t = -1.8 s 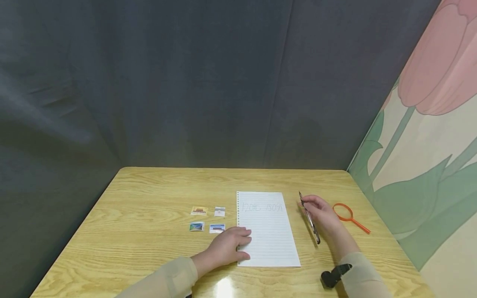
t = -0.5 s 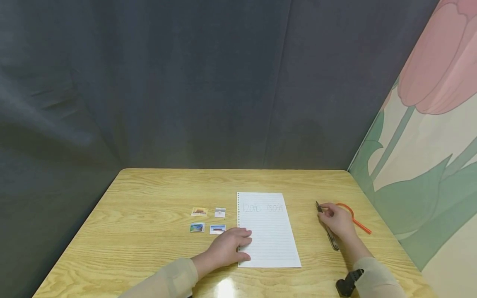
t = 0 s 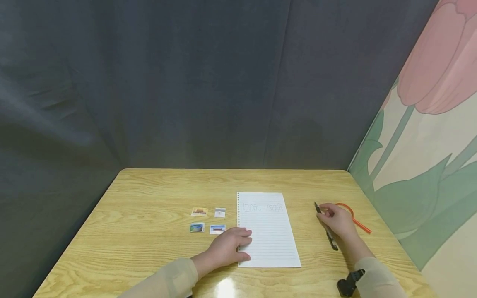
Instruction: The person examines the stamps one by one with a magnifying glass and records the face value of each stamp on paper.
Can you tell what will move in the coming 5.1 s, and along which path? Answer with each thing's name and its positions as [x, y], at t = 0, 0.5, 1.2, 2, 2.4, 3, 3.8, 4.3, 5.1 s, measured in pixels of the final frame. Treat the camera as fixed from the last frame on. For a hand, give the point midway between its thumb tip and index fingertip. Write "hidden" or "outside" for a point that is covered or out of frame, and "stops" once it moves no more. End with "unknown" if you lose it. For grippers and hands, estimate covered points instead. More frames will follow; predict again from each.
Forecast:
orange magnifying glass: [353, 219] [353, 219] [353, 219] [353, 219] [350, 217] [351, 217] [348, 213] [302, 203] [243, 209]
left hand: [257, 250] [257, 248] [225, 213] [207, 207] [206, 211] stops
right hand: [324, 211] [336, 206] [359, 213] [359, 217] [359, 219] [359, 221] [356, 217] [312, 206] [252, 210]

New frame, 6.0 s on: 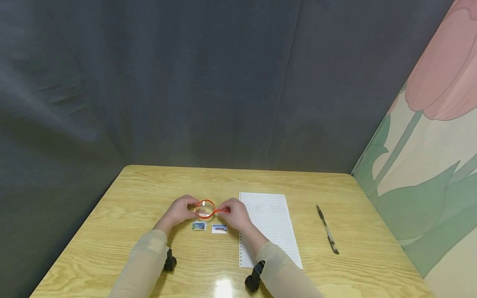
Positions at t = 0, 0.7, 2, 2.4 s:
orange magnifying glass: [214, 211] [213, 213] [223, 209] [264, 205]
right hand: [223, 213] [222, 215] [232, 212] [273, 208]

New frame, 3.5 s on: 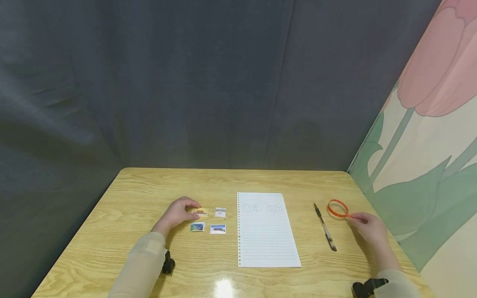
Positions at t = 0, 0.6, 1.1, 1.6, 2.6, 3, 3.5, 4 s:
black pen: [325, 227] [325, 227] [325, 227] [325, 227] [325, 227] [325, 227] [325, 226] [313, 220]
left hand: [205, 212] [206, 212] [205, 212] [205, 212] [206, 212] [205, 212] [206, 212] [218, 211]
right hand: [355, 219] [361, 222] [358, 219] [332, 212] [323, 215] [323, 217] [323, 214] [314, 207]

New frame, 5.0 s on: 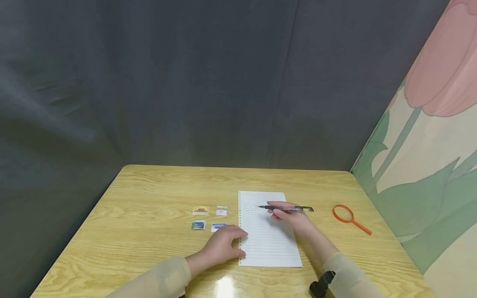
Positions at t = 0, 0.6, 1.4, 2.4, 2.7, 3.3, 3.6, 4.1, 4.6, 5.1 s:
black pen: [286, 208] [271, 208] [266, 210] [265, 213] [265, 213] [267, 213] stops
right hand: [276, 207] [262, 214] [258, 216] [257, 220] [257, 221] [259, 220] stops

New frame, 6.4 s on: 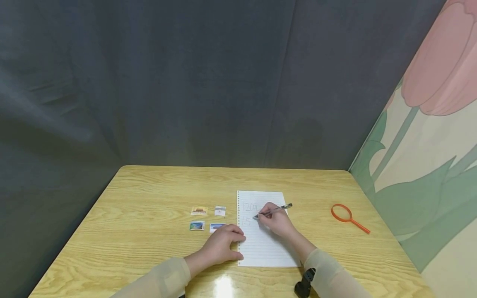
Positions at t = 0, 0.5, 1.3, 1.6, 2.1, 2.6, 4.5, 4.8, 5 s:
black pen: [273, 211] [275, 215] [274, 210] [279, 210] [279, 211] [282, 210] [281, 213] [282, 215] [285, 215]
right hand: [265, 217] [267, 223] [266, 216] [269, 216] [270, 217] [272, 216] [273, 219] [274, 222] [276, 222]

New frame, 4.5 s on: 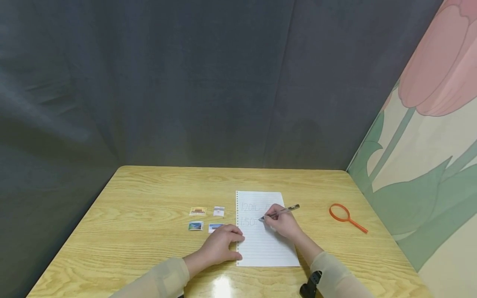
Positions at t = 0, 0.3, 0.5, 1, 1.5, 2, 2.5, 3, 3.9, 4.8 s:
black pen: [279, 213] [281, 215] [283, 215] [288, 213] [289, 218] [295, 220] [309, 222] [321, 227] stops
right hand: [272, 219] [273, 222] [275, 222] [277, 216] [280, 213] [292, 207] [306, 206] [315, 212] [319, 211] [349, 212]

